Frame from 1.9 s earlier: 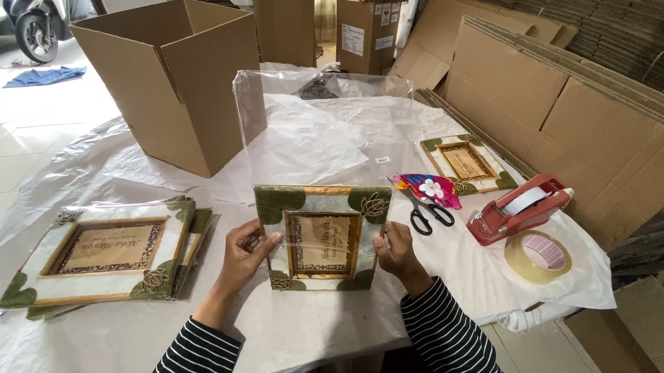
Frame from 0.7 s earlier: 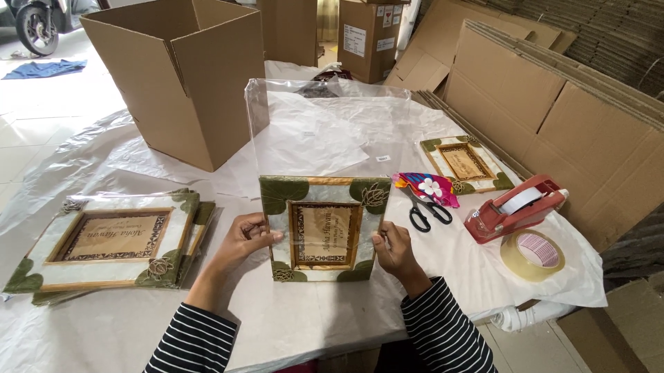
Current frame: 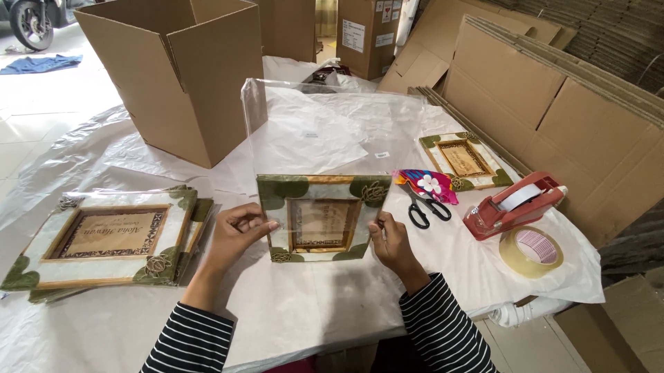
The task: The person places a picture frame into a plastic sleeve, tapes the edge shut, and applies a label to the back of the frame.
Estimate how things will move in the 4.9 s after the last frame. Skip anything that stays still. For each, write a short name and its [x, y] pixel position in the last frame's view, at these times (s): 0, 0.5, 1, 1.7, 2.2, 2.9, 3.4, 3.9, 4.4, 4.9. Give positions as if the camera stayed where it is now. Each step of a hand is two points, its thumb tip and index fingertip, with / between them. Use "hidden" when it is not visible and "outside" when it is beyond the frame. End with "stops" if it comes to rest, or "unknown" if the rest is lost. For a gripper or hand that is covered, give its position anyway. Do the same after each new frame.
clear plastic sleeve: [328, 162] [327, 157] [326, 165] [324, 166] [323, 165] [325, 169] [330, 175] [325, 171] [316, 175] [313, 182]
left hand: [277, 228]/[269, 223] [272, 223]/[275, 213] [269, 226]/[281, 213] [267, 216]/[277, 201] [262, 222]/[271, 223] [268, 226]/[276, 210] [267, 225]/[279, 208] [270, 228]/[275, 217] [269, 233]/[277, 218] [274, 235]/[277, 230]
right hand: [372, 223]/[373, 225] [372, 223]/[372, 224] [370, 223]/[371, 223] [368, 226]/[370, 226] [367, 224]/[368, 221] [367, 225]/[368, 224] [369, 225]/[370, 226] [372, 219]/[368, 227] [363, 219]/[362, 225] [358, 226]/[361, 230]

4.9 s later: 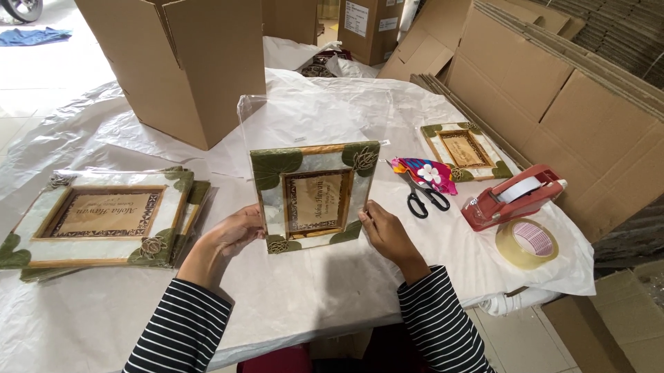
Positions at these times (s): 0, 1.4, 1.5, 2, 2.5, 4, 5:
green and white picture frame: [314, 199] [312, 189] [309, 189] [308, 197] [311, 189] [323, 167] [320, 184]
clear plastic sleeve: [315, 168] [310, 174] [308, 174] [307, 184] [309, 178] [322, 158] [320, 182]
left hand: [274, 221]/[277, 216] [293, 203]/[278, 174] [291, 199]/[268, 170] [284, 196]/[273, 171] [301, 247]/[288, 184] [295, 245]/[301, 209] [309, 231]/[307, 207]
right hand: [360, 214]/[362, 219] [359, 219]/[357, 214] [357, 218]/[359, 211] [342, 261]/[344, 202] [345, 251]/[347, 203] [353, 233]/[362, 202] [357, 224]/[357, 206]

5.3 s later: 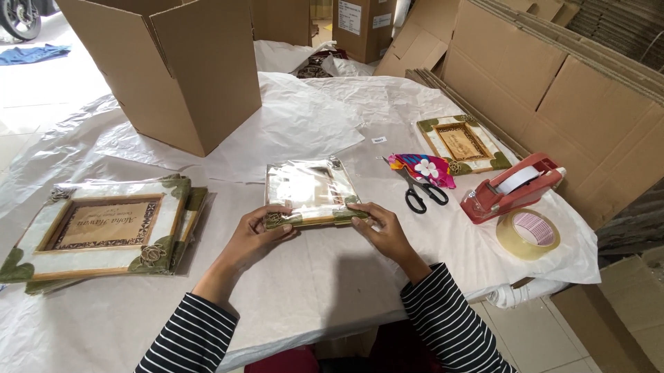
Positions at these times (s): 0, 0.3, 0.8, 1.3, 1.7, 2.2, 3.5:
right hand: [353, 220]/[348, 206] [353, 221]/[349, 208] [352, 221]/[351, 208] [353, 220]/[349, 209] [353, 219]/[350, 208] [347, 221]/[346, 200] [335, 236]/[340, 205]

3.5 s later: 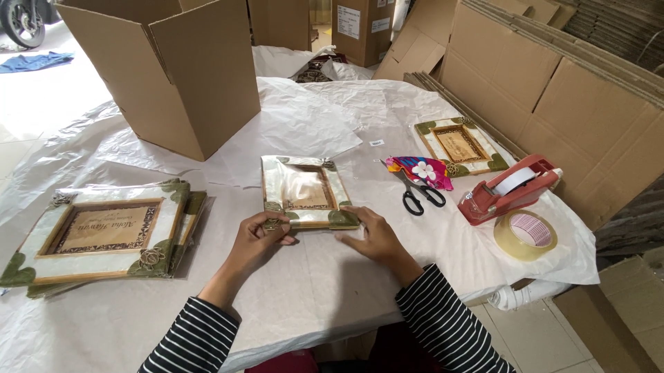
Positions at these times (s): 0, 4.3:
left hand: [292, 227]/[292, 217] outside

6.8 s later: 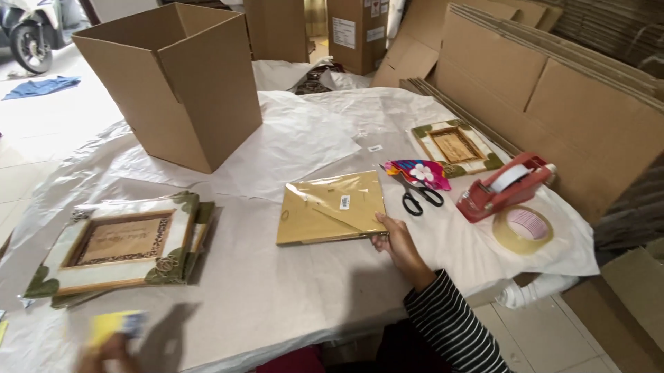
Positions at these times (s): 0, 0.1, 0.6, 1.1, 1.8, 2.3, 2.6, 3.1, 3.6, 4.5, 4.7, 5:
green and white picture frame: [332, 208] [326, 210] [327, 270] [327, 270] [326, 263] stops
clear plastic sleeve: [332, 208] [326, 210] [327, 270] [327, 270] [326, 263] stops
yellow label with small white packet: [114, 326] [166, 331] [295, 360] [340, 363] [368, 333] [372, 329] [362, 327] [363, 337] [354, 336] [349, 334] [343, 321] [342, 316]
left hand: [103, 356]/[95, 356] [168, 350]/[158, 348] [295, 368]/[298, 362] [346, 366]/[341, 368] [335, 338]/[333, 327] [335, 330]/[336, 329] [335, 328]/[336, 329] [336, 329]/[336, 329] [334, 332]/[334, 332] [334, 332]/[334, 331] [342, 335]/[335, 329] [338, 331]/[336, 326]
right hand: [376, 215]/[367, 225] [362, 243]/[355, 241] [331, 360]/[314, 364] [347, 369]/[348, 354] [380, 339]/[387, 323] [385, 340]/[385, 338] [375, 341]/[372, 337] [375, 350]/[372, 348] [370, 354]/[362, 347] [363, 354]/[357, 346] [359, 344]/[352, 332] [363, 345]/[357, 334]

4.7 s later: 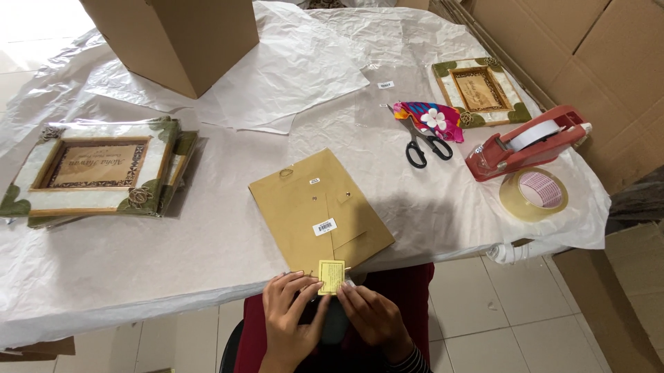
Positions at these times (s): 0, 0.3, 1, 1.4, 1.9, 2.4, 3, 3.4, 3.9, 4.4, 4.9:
yellow label with small white packet: [332, 277] [332, 271] [333, 267] [331, 260] [322, 246] stops
left hand: [328, 294]/[322, 287] [325, 288]/[324, 284] [325, 284]/[322, 285] [327, 279]/[323, 280] [328, 269]/[327, 269] [320, 289]/[315, 273] [305, 294]/[306, 280] [302, 293]/[304, 281] [145, 221]/[128, 182] [154, 197]/[141, 177] [298, 302]/[311, 276]
right hand: [345, 303]/[339, 290] [349, 304]/[344, 293] [347, 289]/[347, 285] [345, 281]/[345, 272] [336, 285]/[338, 270] [353, 270]/[378, 240] [361, 274]/[371, 257] [359, 276]/[372, 261] [366, 280]/[374, 262] stops

